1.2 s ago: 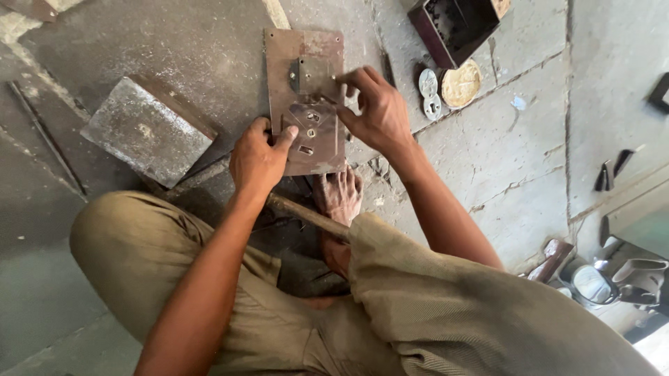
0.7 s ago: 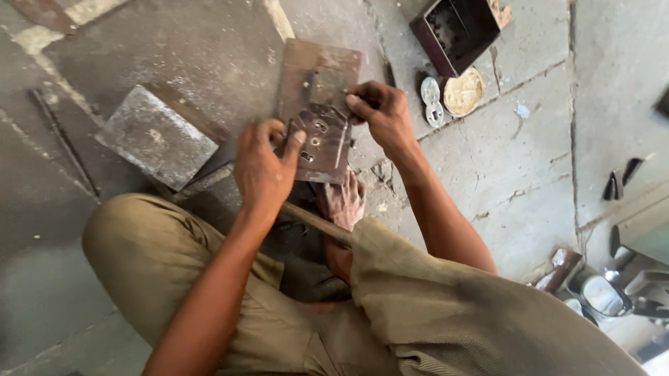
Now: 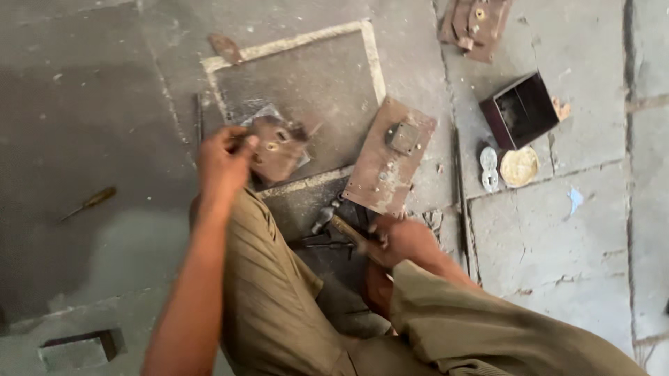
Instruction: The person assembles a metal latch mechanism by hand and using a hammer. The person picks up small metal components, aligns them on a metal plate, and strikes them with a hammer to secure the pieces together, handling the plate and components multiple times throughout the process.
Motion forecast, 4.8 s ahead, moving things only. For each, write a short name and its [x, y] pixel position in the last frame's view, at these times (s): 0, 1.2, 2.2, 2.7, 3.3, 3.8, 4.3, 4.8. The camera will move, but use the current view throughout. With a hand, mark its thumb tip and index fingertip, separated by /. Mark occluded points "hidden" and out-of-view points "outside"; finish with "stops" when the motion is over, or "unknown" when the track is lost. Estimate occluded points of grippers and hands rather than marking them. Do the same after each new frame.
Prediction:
small rusty slotted latch piece: [274, 147] [286, 146] [390, 183] [389, 183] [391, 183] [391, 182] [397, 178] [395, 178]
rectangular rusty base plate with lock block: [390, 157] [390, 157] [402, 159] [401, 158] [402, 159] [401, 158] [403, 155] [396, 174]
wooden-handled ball-peen hammer: [353, 235] [354, 227] [382, 241] stops
left hand: [264, 139]/[255, 133] [274, 138]/[266, 138] [376, 174]/[362, 164] [376, 186]/[362, 164] [380, 173]/[361, 174] [363, 169]/[364, 173] [358, 161]/[358, 161] [378, 202]/[381, 149]
right hand: [375, 239]/[373, 223] [361, 242]/[349, 213] [412, 182]/[416, 195] [411, 169]/[414, 191] [415, 176]/[426, 174] [419, 174]/[432, 150] [418, 171]/[427, 148] [394, 240]/[399, 217]

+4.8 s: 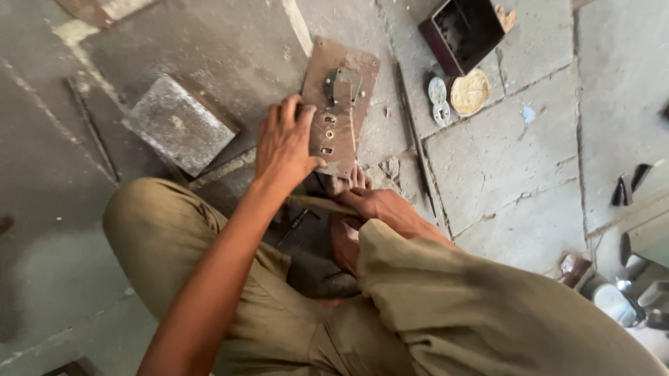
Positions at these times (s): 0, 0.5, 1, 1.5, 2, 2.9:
small rusty slotted latch piece: [330, 134] [240, 112] [131, 134] [118, 146] [123, 149] [343, 176]
wooden-handled ball-peen hammer: [332, 206] [348, 209] [195, 144] [170, 171] [197, 178] [331, 255]
left hand: [319, 163]/[308, 106] [246, 152]/[230, 134] [146, 141]/[159, 144] [134, 154]/[152, 157] [137, 154]/[158, 158] [84, 48]/[60, 68]
right hand: [342, 198]/[342, 174] [348, 199]/[346, 167] [238, 189]/[207, 152] [204, 189]/[154, 165] [234, 197]/[186, 180] [360, 170]/[357, 163]

